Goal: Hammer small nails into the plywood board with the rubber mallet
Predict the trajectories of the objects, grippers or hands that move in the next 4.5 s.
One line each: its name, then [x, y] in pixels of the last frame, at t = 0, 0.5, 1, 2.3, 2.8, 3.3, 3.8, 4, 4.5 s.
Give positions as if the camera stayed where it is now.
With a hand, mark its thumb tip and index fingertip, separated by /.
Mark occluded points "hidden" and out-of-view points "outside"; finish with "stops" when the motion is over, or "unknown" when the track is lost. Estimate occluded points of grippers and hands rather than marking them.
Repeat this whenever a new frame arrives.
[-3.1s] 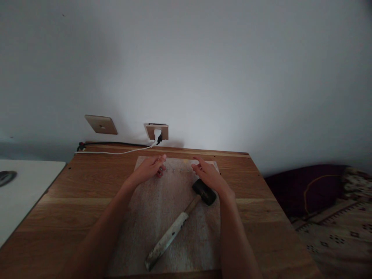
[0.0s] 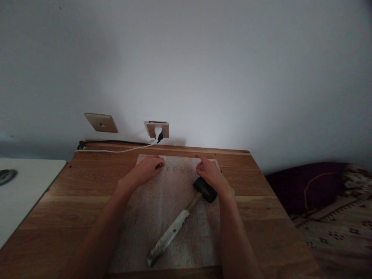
left hand: [158, 168]/[161, 171] [159, 168]/[161, 170] [170, 161]/[167, 162] [172, 157]/[174, 159] [165, 159]/[159, 167] [166, 165]/[166, 167] [153, 165]/[147, 166] [149, 180]/[143, 175] [156, 144]/[149, 153]
right hand: [199, 170]/[193, 158] [199, 168]/[193, 158] [200, 169]/[192, 158] [179, 167]/[169, 160] [190, 169]/[187, 160] [184, 170]/[181, 160] stops

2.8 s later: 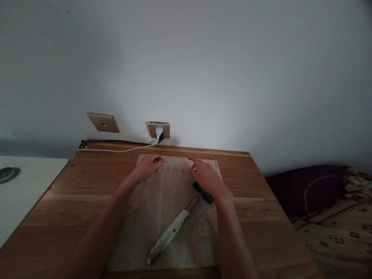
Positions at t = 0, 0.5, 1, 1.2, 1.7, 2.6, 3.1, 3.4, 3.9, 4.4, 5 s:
bunch of small metal nails: hidden hidden hidden hidden hidden hidden hidden hidden [165, 166] [155, 158] [157, 160]
left hand: [166, 159]/[159, 167] [167, 165]/[166, 167] [154, 165]/[148, 166] [149, 180]/[143, 175] [157, 145]/[150, 153] [166, 170]/[169, 170] [169, 168]/[167, 170] [171, 164]/[167, 169] [168, 154]/[171, 155] [154, 148]/[160, 141] [156, 149]/[163, 144]
right hand: [191, 169]/[187, 160] [185, 170]/[182, 161] [183, 169]/[182, 160] [183, 169]/[182, 160] [184, 168]/[182, 162] [183, 169]/[183, 167] [183, 168]/[183, 168] [185, 168]/[182, 168] [182, 161]/[177, 159] [182, 161]/[176, 158] [174, 173]/[171, 170]

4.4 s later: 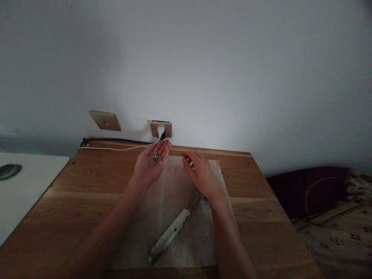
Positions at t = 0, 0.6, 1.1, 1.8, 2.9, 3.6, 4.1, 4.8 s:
left hand: [156, 146]/[162, 140] [158, 148]/[165, 143] [157, 148]/[163, 142] [152, 143]/[163, 139] [151, 144]/[165, 138] [140, 140]/[159, 132] [141, 141]/[159, 135] [143, 141]/[161, 135]
right hand: [184, 160]/[178, 157] [176, 172]/[173, 169] [175, 171]/[172, 168] [175, 172]/[174, 172] [179, 168]/[174, 169] [183, 162]/[178, 159] [165, 186]/[151, 171] [162, 195]/[142, 187]

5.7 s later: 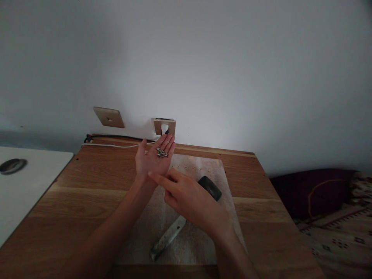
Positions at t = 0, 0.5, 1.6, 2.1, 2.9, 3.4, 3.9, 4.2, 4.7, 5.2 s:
bunch of small metal nails: [162, 153] [159, 152] [159, 152] [161, 153] [161, 153] [158, 151] [157, 150] stops
left hand: [146, 139]/[162, 133] [144, 138]/[158, 132] [145, 137]/[158, 130] [148, 138]/[162, 132] [147, 137]/[163, 131] [143, 136]/[159, 130] [142, 135]/[156, 129] [140, 139]/[152, 131] stops
right hand: [168, 189]/[150, 175] [177, 183]/[160, 165] [168, 188]/[151, 161] [176, 180]/[163, 154] [179, 181]/[164, 157] [175, 184]/[157, 161] [183, 178]/[172, 153] [181, 185]/[163, 158] [165, 192]/[140, 174] [176, 186]/[161, 160]

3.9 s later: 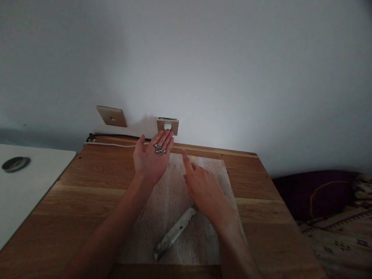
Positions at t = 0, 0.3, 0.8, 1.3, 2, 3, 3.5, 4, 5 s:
bunch of small metal nails: [159, 150] [156, 149] [156, 150] [156, 150] [161, 151] [160, 175] [151, 201] [156, 205] [174, 201]
left hand: [145, 135]/[159, 129] [142, 138]/[155, 130] [142, 138]/[153, 131] [142, 139]/[154, 131] [147, 138]/[158, 131] [164, 167]/[164, 169] [154, 191]/[152, 191] [165, 201]/[159, 196] [122, 228]/[125, 211]
right hand: [185, 178]/[175, 152] [184, 184]/[166, 158] [168, 192]/[143, 173] [179, 186]/[164, 159] [190, 177]/[178, 154] [271, 159]/[255, 161] [226, 232]/[229, 216] [228, 228]/[234, 215] [233, 233]/[235, 218]

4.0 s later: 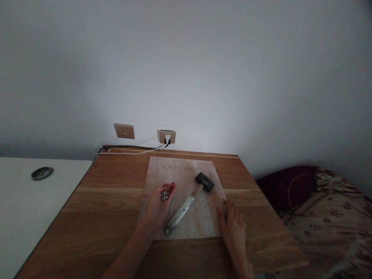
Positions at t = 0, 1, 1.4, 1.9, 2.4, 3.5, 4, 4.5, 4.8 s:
pale plywood board: [182, 195] [182, 195] [182, 195] [182, 195] [185, 198] [135, 203] [114, 206] [147, 208] [172, 213]
black rubber mallet with white handle: [192, 198] [192, 198] [192, 198] [192, 198] [191, 199] [137, 205] [111, 209] [152, 210] [181, 214]
bunch of small metal nails: [164, 195] [178, 190] [178, 190] [178, 190] [178, 192] [121, 197] [85, 197] [125, 201] [158, 200]
left hand: [171, 191]/[166, 187] [138, 216]/[138, 205] [147, 226]/[145, 209] [147, 226]/[147, 210] [136, 243]/[138, 228] [63, 225]/[68, 224] unknown
right hand: [220, 210]/[224, 202] [223, 213]/[225, 205] [227, 207]/[227, 203] [224, 212]/[222, 200] [227, 221]/[227, 207] [181, 215]/[180, 203] [160, 212]/[159, 201] [194, 205]/[192, 200] [220, 214]/[217, 208]

